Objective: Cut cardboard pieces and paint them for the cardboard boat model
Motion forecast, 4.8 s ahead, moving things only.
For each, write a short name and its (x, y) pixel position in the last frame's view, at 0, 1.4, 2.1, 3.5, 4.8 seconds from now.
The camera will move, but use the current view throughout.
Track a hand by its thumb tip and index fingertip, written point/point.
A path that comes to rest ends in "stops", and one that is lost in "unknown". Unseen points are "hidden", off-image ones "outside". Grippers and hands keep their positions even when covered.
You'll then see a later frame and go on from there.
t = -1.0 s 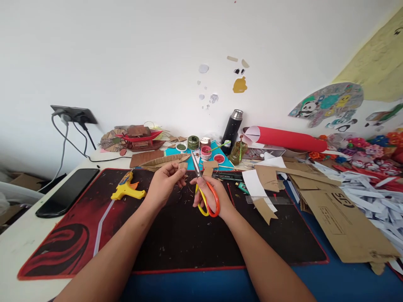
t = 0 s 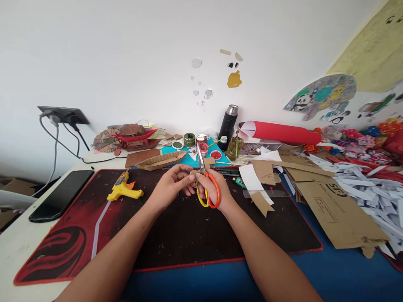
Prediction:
scissors with orange and yellow handles: (205, 174) (195, 186) (195, 186) (195, 187) (202, 177)
small rounded cardboard piece: (193, 174) (179, 167) (179, 167) (178, 167) (191, 175)
left hand: (198, 176)/(193, 172) (186, 165)/(175, 169) (186, 164)/(175, 169) (184, 166)/(174, 171) (198, 178)/(191, 176)
right hand: (193, 173)/(197, 179) (183, 185)/(191, 193) (182, 186)/(189, 193) (183, 188)/(193, 195) (190, 176)/(197, 183)

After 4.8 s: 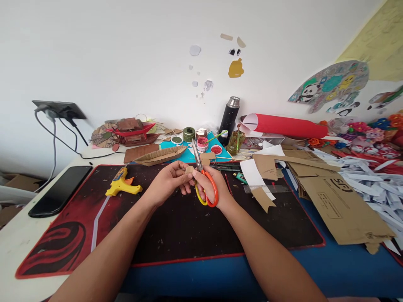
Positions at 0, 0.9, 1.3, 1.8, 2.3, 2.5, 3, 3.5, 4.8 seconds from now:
scissors with orange and yellow handles: (201, 172) (200, 173) (197, 173) (195, 178) (194, 182) (194, 182) (194, 182) (202, 172) (205, 169)
small rounded cardboard piece: (190, 170) (188, 174) (178, 163) (176, 160) (176, 162) (176, 162) (177, 163) (181, 164) (190, 170)
left hand: (197, 173)/(190, 172) (193, 171)/(190, 172) (182, 159)/(176, 166) (181, 160)/(174, 162) (182, 162)/(173, 167) (183, 162)/(173, 167) (184, 163)/(173, 167) (189, 164)/(181, 167) (196, 177)/(196, 167)
right hand: (188, 171)/(196, 178) (188, 173)/(194, 178) (193, 167)/(185, 176) (185, 174)/(186, 184) (179, 182)/(187, 188) (179, 181)/(186, 189) (179, 181)/(193, 192) (189, 168)/(195, 178) (195, 166)/(198, 174)

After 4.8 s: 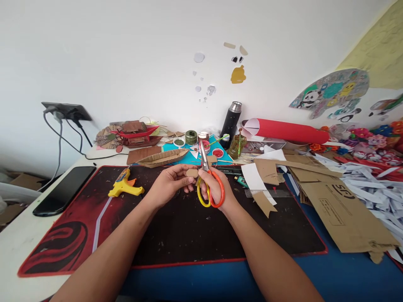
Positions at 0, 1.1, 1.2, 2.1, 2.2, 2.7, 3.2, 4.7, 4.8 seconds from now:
scissors with orange and yellow handles: (207, 172) (206, 173) (206, 173) (205, 172) (205, 172) (206, 172) (211, 170) (195, 181) (193, 183)
small rounded cardboard piece: (192, 173) (193, 174) (193, 174) (193, 173) (193, 174) (194, 174) (193, 173) (174, 160) (173, 159)
left hand: (198, 179)/(198, 170) (199, 180)/(192, 172) (198, 180)/(191, 172) (195, 172)/(189, 175) (197, 173)/(192, 176) (188, 165)/(188, 172) (195, 172)/(191, 172) (177, 158)/(170, 166) (176, 157)/(169, 167)
right hand: (197, 169)/(199, 177) (196, 171)/(199, 178) (197, 171)/(199, 179) (195, 169)/(199, 179) (194, 170)/(199, 179) (197, 170)/(201, 178) (201, 167)/(200, 172) (193, 179)/(183, 184) (191, 181)/(182, 187)

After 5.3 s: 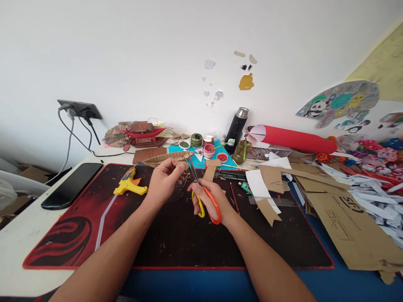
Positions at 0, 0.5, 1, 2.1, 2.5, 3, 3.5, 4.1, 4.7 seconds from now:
right hand: (190, 182)/(189, 193) (190, 183)/(190, 193) (190, 184)/(192, 195) (187, 185)/(200, 197) (188, 183)/(195, 196) (193, 184)/(188, 187) (196, 187)/(187, 186) (190, 183)/(193, 195) (187, 185)/(197, 197)

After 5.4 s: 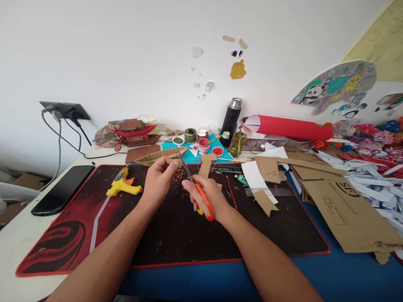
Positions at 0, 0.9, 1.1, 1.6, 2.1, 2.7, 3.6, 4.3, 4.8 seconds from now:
scissors with orange and yellow handles: (195, 185) (196, 184) (196, 184) (198, 181) (206, 171) stops
small rounded cardboard piece: (177, 164) (179, 164) (179, 164) (177, 161) (192, 171) (193, 172) (189, 168) (192, 170) (193, 171)
left hand: (180, 162)/(173, 170) (183, 162)/(176, 171) (183, 163)/(176, 171) (180, 159)/(176, 168) (188, 173)/(193, 171) (193, 171)/(189, 176) (193, 173)/(191, 163) (195, 178)/(194, 161) (195, 177)/(194, 164)
right hand: (180, 181)/(193, 194) (180, 181)/(190, 192) (180, 181)/(191, 193) (183, 177)/(193, 189) (196, 165)/(199, 178) (194, 169)/(199, 177) stops

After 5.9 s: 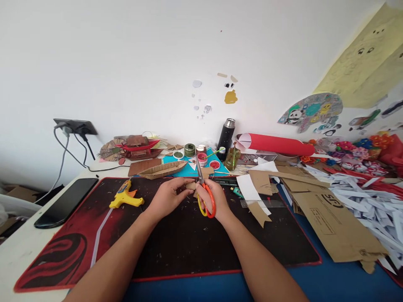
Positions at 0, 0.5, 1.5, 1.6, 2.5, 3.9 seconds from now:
scissors with orange and yellow handles: (203, 185) (203, 186) (199, 197) (198, 199) (199, 208) (199, 208)
small rounded cardboard piece: (191, 185) (190, 183) (183, 175) (183, 175) (187, 183) (195, 182)
left hand: (192, 189)/(195, 182) (189, 187)/(192, 181) (183, 178)/(186, 171) (183, 179)/(187, 170) (189, 185)/(192, 178) (193, 183)/(194, 181)
right hand: (192, 184)/(199, 192) (194, 183)/(197, 190) (192, 206)/(200, 198) (193, 209)/(198, 196) (187, 180)/(192, 186) (195, 181)/(198, 186)

